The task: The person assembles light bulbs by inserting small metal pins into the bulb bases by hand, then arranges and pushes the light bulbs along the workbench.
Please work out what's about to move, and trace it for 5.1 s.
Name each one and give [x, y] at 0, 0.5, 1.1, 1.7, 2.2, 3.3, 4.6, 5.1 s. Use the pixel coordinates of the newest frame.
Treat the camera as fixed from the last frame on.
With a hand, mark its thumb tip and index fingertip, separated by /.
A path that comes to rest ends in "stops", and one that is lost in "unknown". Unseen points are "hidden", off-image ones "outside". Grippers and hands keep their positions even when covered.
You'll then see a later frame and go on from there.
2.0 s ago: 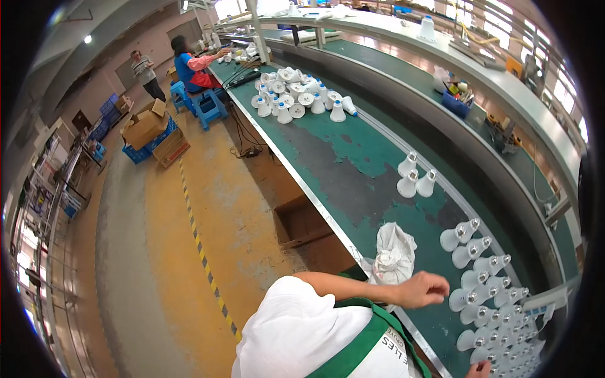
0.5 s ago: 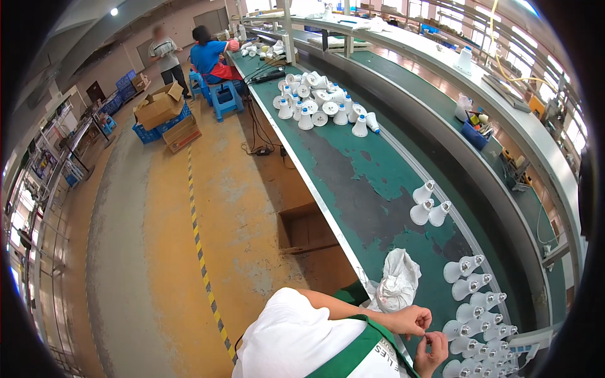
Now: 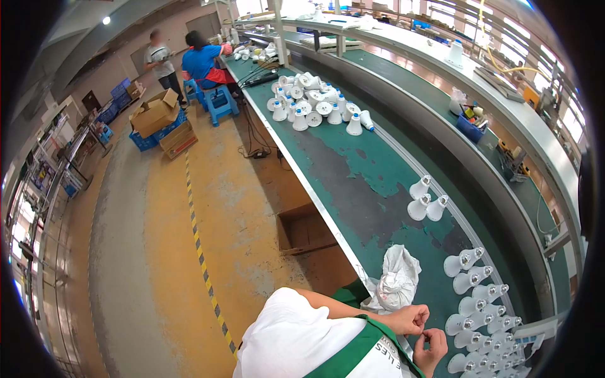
left hand: [419, 331]/[423, 320] [416, 339]/[420, 327] [415, 340]/[415, 340] [410, 339]/[409, 338] [406, 343]/[406, 342] [410, 343]/[412, 340] [426, 343]/[428, 342] [431, 336]/[424, 335]
right hand: [425, 336]/[426, 333] [419, 343]/[422, 344] [421, 346]/[424, 344] [413, 344]/[418, 343] [412, 346]/[415, 346] [417, 346]/[423, 344] [428, 352]/[431, 356] [429, 353]/[432, 357]

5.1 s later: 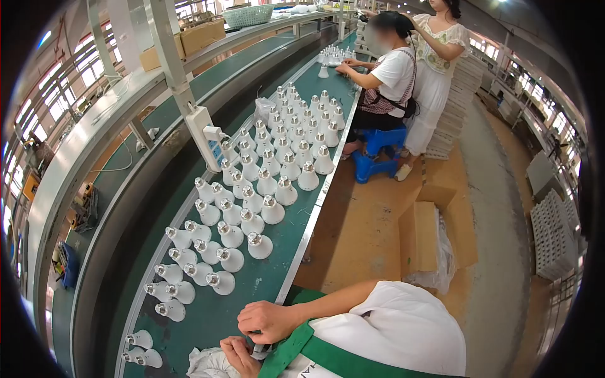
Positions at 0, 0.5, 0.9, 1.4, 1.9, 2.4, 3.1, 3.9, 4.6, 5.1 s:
left hand: [236, 341]/[241, 344] [231, 341]/[233, 343] [211, 348]/[220, 347] [205, 351]/[215, 354] [209, 354]/[218, 356] [210, 356]/[221, 356] [227, 342]/[225, 334] [237, 339]/[231, 335] [246, 346]/[236, 343] [246, 352]/[237, 348]
right hand: [253, 335]/[254, 331] [250, 336]/[248, 333] [244, 324]/[238, 325] [239, 331]/[234, 332] [240, 332]/[236, 333] [240, 331]/[235, 332] [238, 333]/[230, 334] [243, 337]/[237, 335] [249, 346]/[245, 344] [250, 349]/[243, 349]

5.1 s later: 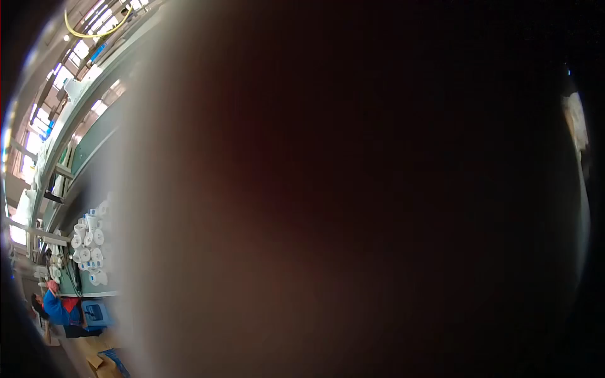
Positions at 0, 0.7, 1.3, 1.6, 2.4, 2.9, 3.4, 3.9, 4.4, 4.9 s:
white light bulb: [194, 181] [194, 181] [194, 181] [194, 180] [331, 217] [334, 217] [337, 217] [336, 217] [332, 225] [330, 224]
small metal pin: hidden [315, 234] [316, 191] [318, 190] [344, 208] [343, 210] [346, 211] [343, 212] hidden hidden
left hand: [321, 241]/[313, 231] [310, 230]/[298, 214] [203, 184]/[183, 181] [194, 176]/[181, 174] [337, 225]/[330, 204] [337, 227]/[331, 206] [341, 227]/[334, 207] [338, 227]/[333, 206] [346, 232]/[334, 213] [343, 229]/[330, 208]
right hand: [331, 241]/[325, 236] [318, 230]/[319, 227] [320, 189]/[318, 190] [322, 188]/[320, 189] [350, 208]/[351, 206] [348, 211]/[349, 209] [352, 212]/[353, 211] [350, 214]/[350, 210] [341, 221]/[339, 208] [342, 220]/[343, 211]

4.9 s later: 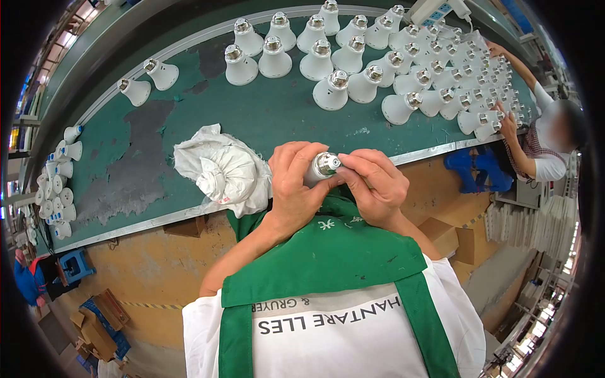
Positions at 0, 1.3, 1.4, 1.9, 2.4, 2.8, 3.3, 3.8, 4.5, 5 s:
white light bulb: [320, 168] [325, 207] [326, 208] [328, 213] [331, 214] [341, 215] [329, 204] [325, 175] [297, 130] [299, 110]
left hand: [336, 176]/[324, 146] [335, 197]/[348, 171] [338, 196]/[350, 173] [336, 202]/[344, 174] [335, 203]/[342, 176] unknown
right hand: [340, 167]/[345, 156] [357, 183]/[357, 171] [359, 185]/[360, 173] [356, 191]/[355, 180] [360, 192]/[365, 180] [364, 191]/[370, 180] [359, 182]/[363, 170] [359, 165]/[357, 153] [380, 150]/[383, 137] [436, 137]/[445, 129]

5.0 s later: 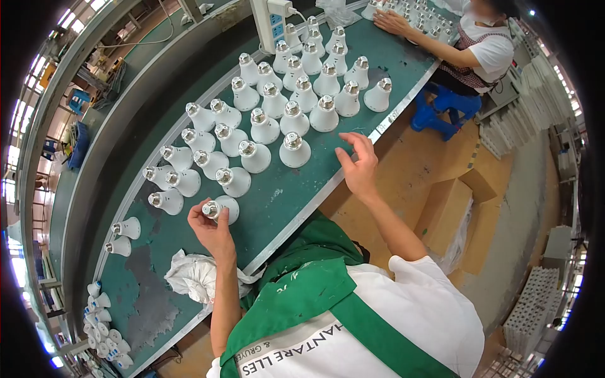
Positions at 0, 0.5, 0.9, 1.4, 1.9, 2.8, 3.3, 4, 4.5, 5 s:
white light bulb: [221, 210] [263, 211] [373, 103] [383, 60] [404, 44] stops
white light bulb: [378, 95] [378, 95] [378, 95] [378, 95] [378, 95] [375, 61] [388, 44] stops
white light bulb: [356, 74] [356, 74] [356, 74] [356, 74] [356, 74] [356, 74] [356, 74] [366, 30] [379, 24] [379, 24]
white light bulb: [336, 60] [336, 60] [336, 60] [336, 60] [336, 60] [336, 60] [336, 60] [347, 35] [363, 26] [363, 26]
white light bulb: [315, 43] [315, 43] [315, 43] [315, 43] [315, 43] [315, 43] [315, 43] [315, 43] [315, 42] [342, 34]
left hand: [225, 209]/[202, 202] [270, 226]/[246, 203] [290, 218]/[270, 186] [221, 255]/[203, 242] [235, 223]/[205, 205] [240, 195]/[201, 170] stops
right hand: [338, 152]/[341, 137] [278, 231]/[269, 187] [363, 115]/[381, 89] [377, 60]/[388, 56] [400, 81]/[408, 71] [366, 72]/[382, 62] [355, 60]/[384, 45] [344, 47]/[376, 34] [315, 49]/[323, 40] [330, 31]/[345, 30]

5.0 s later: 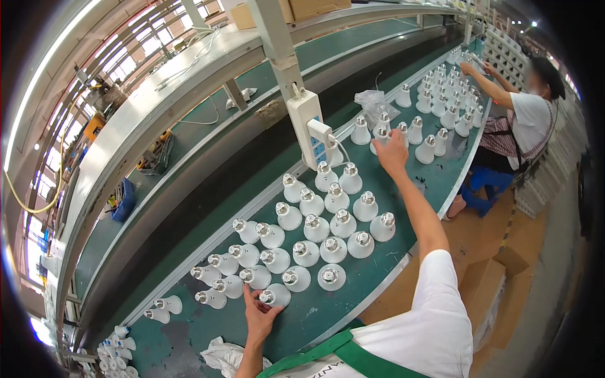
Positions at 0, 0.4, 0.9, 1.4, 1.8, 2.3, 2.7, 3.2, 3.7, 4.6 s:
white light bulb: [333, 154] [337, 154] [363, 148] stops
white light bulb: [365, 207] [365, 207] [365, 207] [365, 207] [365, 207] [365, 207] [379, 198] [394, 172] [401, 151] [401, 153]
white light bulb: [383, 227] [383, 227] [383, 227] [383, 227] [383, 227] [383, 227] [400, 221] [420, 211] [433, 192] [430, 186]
white light bulb: [360, 244] [360, 244] [360, 244] [360, 244] [360, 244] [366, 237] [378, 225] [399, 191] [415, 166] [414, 169]
white light bulb: [343, 224] [343, 224] [343, 224] [343, 224] [343, 224] [344, 220] [357, 206] [373, 179] [380, 156] [380, 159]
white light bulb: [337, 198] [337, 198] [337, 198] [337, 198] [337, 198] [337, 198] [345, 188] [346, 180] stops
right hand: [370, 142]/[384, 138] [333, 160]/[337, 147] [385, 156]/[390, 147] [350, 275]/[342, 245] [349, 272]/[346, 240] [346, 242]/[334, 226] [347, 221]/[337, 207] [366, 191]/[349, 190] [384, 165]/[369, 167] [425, 199]/[426, 196]

